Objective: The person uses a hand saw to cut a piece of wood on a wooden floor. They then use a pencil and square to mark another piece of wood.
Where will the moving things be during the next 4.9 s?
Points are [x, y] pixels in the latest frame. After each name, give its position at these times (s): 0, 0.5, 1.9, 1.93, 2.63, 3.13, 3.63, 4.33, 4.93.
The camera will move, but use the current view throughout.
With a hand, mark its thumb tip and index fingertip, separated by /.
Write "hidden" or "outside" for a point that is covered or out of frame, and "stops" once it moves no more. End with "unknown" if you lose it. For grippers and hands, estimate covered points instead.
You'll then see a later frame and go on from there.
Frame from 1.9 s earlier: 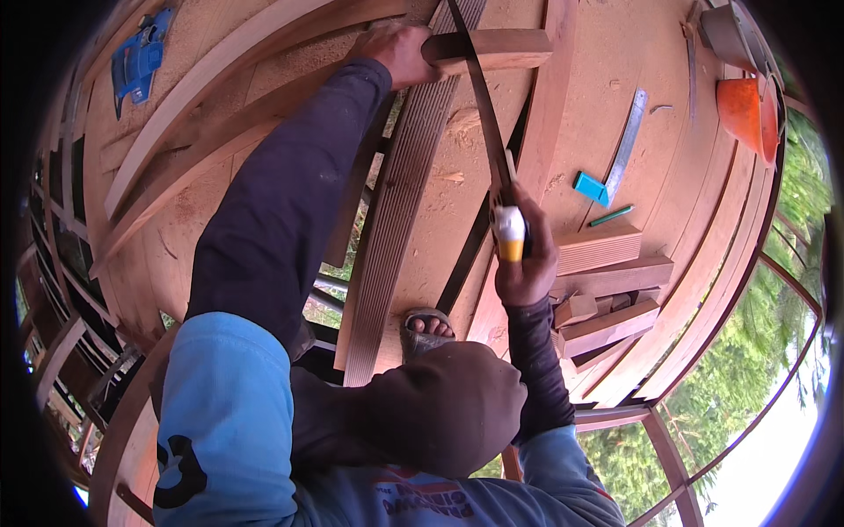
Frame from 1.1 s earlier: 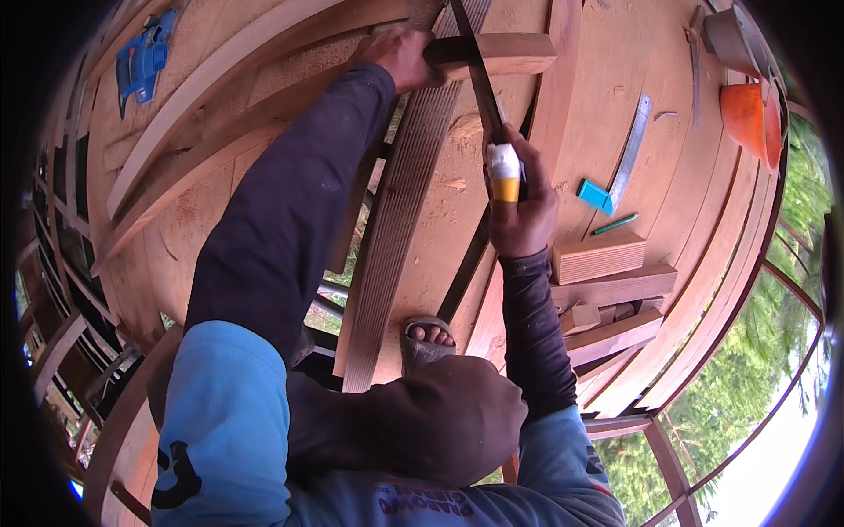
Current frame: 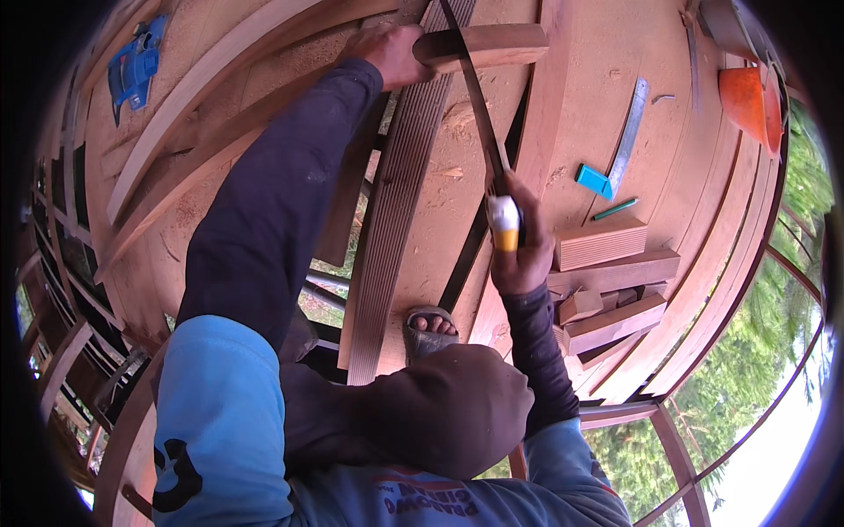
hand saw with yellow and white handle: [487, 132] [487, 152] [486, 145] [493, 169] [491, 136] [487, 108] [481, 80] [464, 56] [457, 38]
right hand: [500, 219]/[509, 181] [508, 249]/[513, 216] [508, 238]/[512, 205] [514, 265]/[520, 234] [515, 228]/[523, 197] [501, 198]/[515, 163] [498, 177]/[506, 142] [466, 154]/[491, 105] [474, 138]/[486, 100]

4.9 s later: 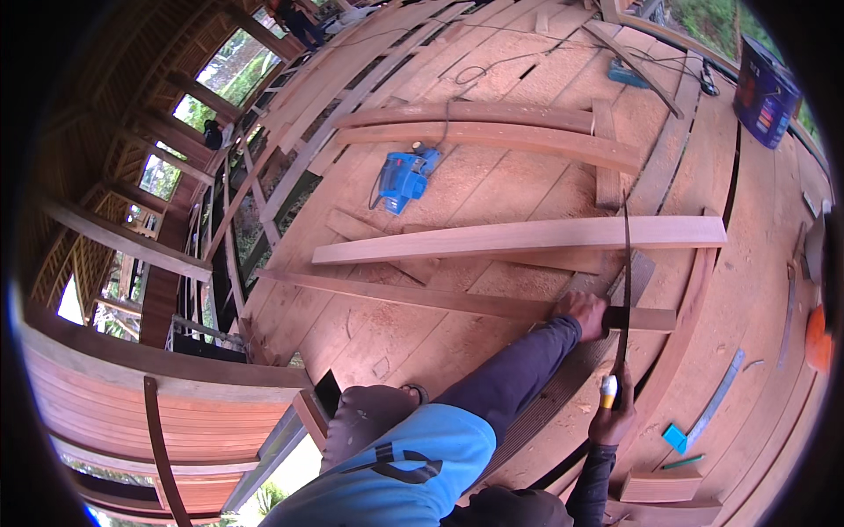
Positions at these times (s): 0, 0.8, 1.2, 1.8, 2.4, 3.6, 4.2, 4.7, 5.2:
hand saw with yellow and white handle: [625, 316] [613, 377] [626, 343] [612, 408] [605, 410] [618, 366] [603, 425] [609, 415] [610, 402]
left hand: [598, 327]/[594, 314] [607, 333]/[597, 310] [611, 328]/[600, 309] [605, 323]/[597, 302] [604, 325]/[595, 299] [603, 324]/[595, 292] stops
right hand: [609, 387]/[626, 364] [590, 448]/[609, 429] [607, 413]/[624, 391] [584, 479]/[603, 463] [578, 478]/[598, 462] [589, 430]/[610, 411] [577, 487]/[596, 472] [581, 478]/[604, 461] [581, 462]/[604, 444]

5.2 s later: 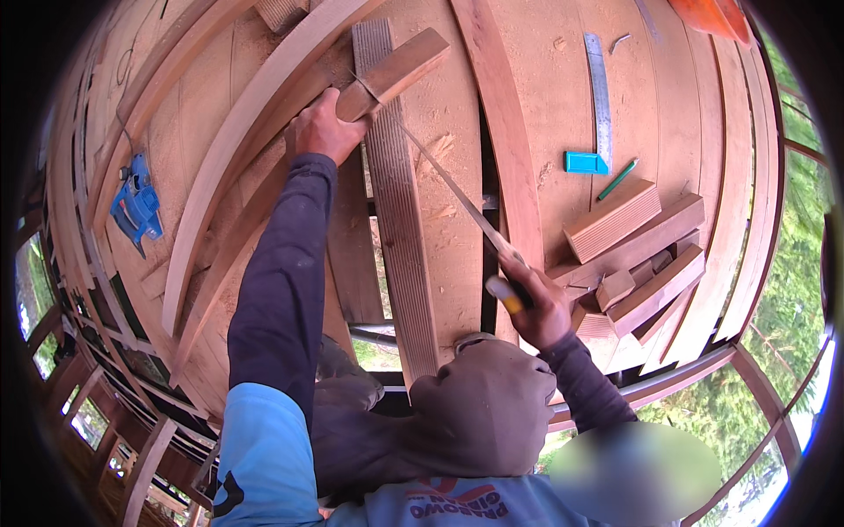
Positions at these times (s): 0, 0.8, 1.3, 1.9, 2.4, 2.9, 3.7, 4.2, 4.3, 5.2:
hand saw with yellow and white handle: [459, 195] [454, 195] [470, 214] [437, 159] [426, 130] [438, 129] [449, 152] [432, 153] [462, 199] [431, 149]
left hand: [378, 114]/[340, 94] [373, 113]/[336, 100] [372, 116]/[335, 101] [375, 115]/[339, 100] [381, 110]/[344, 98] [382, 117]/[363, 98] [409, 146]/[392, 121] [404, 143]/[380, 129] [404, 147]/[377, 133] [400, 142]/[371, 130]
right hand: [489, 281]/[495, 246] [485, 283]/[491, 249] [498, 297]/[502, 267] [475, 249]/[476, 214] [465, 219]/[463, 183] [491, 219]/[493, 189] [501, 260]/[506, 230] [467, 234]/[470, 198] [499, 299]/[506, 267] [461, 249]/[468, 208]

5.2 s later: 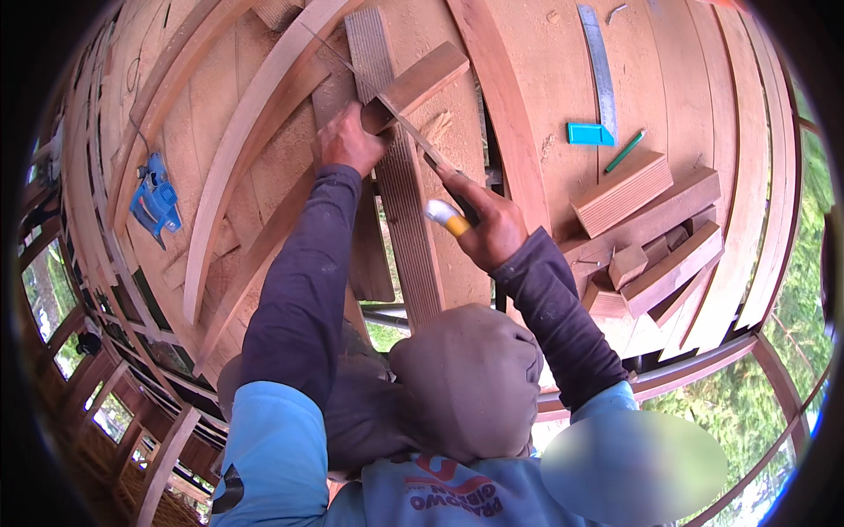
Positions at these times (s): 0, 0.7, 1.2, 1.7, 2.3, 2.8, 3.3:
hand saw with yellow and white handle: [413, 132] [473, 205] [460, 186] [444, 167] [405, 128] [416, 145] [439, 173]
right hand: [453, 227]/[456, 186] [512, 290]/[515, 260] [496, 266]/[497, 230] [478, 246]/[480, 210] [455, 211]/[450, 173] [453, 221]/[451, 181] [470, 249]/[472, 212]

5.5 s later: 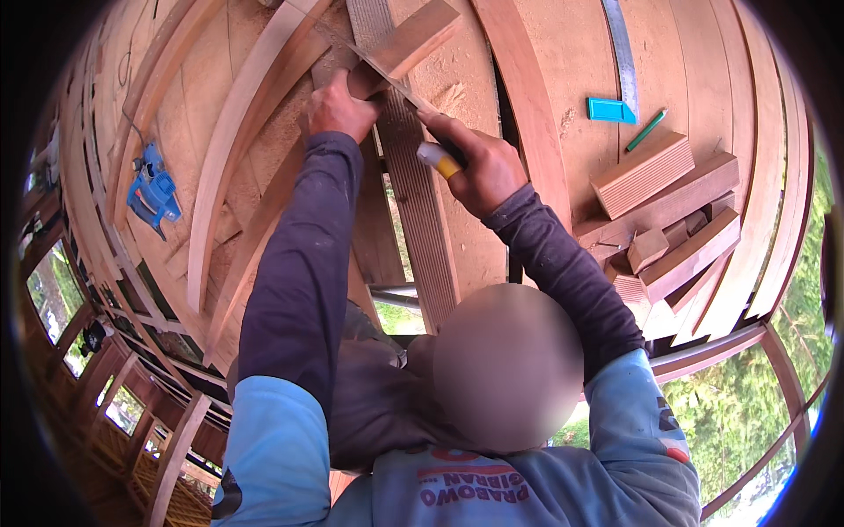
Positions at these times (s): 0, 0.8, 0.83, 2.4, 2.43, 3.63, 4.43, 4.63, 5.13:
hand saw with yellow and white handle: [400, 90] [452, 143] [427, 116] [412, 145] [414, 145] hidden [431, 115] [414, 105] [418, 95]
left hand: [386, 93]/[354, 83] [377, 89]/[345, 74] [376, 90]/[345, 74] [383, 116]/[361, 102] [385, 116]/[363, 101] [422, 69]/[402, 62] [406, 97]/[381, 84] [400, 114]/[377, 97] [393, 113]/[377, 93]
right hand: [436, 160]/[426, 116] [491, 225]/[489, 187] [474, 204]/[471, 165] [439, 196]/[438, 149] [441, 197]/[439, 150] [467, 168]/[467, 114] [457, 195]/[458, 139] [464, 192]/[465, 148] [476, 185]/[470, 140]

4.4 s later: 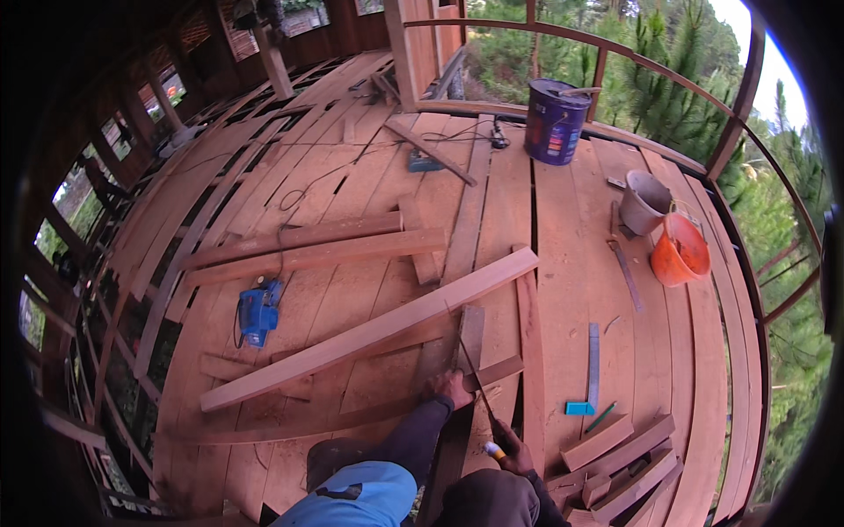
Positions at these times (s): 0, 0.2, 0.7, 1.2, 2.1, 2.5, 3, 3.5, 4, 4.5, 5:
hand saw with yellow and white handle: [485, 402] [477, 394] [479, 390] [478, 390] [477, 391] [478, 390] [478, 393] [477, 392] [494, 426] [502, 447] [498, 450]
right hand: [484, 447]/[494, 418] [486, 448]/[495, 424] [493, 447]/[498, 421] [491, 444]/[498, 420] [493, 444]/[497, 420] [492, 443]/[496, 419] [493, 444]/[495, 420] [492, 445]/[496, 421] [507, 477]/[511, 457] [507, 489]/[515, 468] [506, 497]/[514, 479]

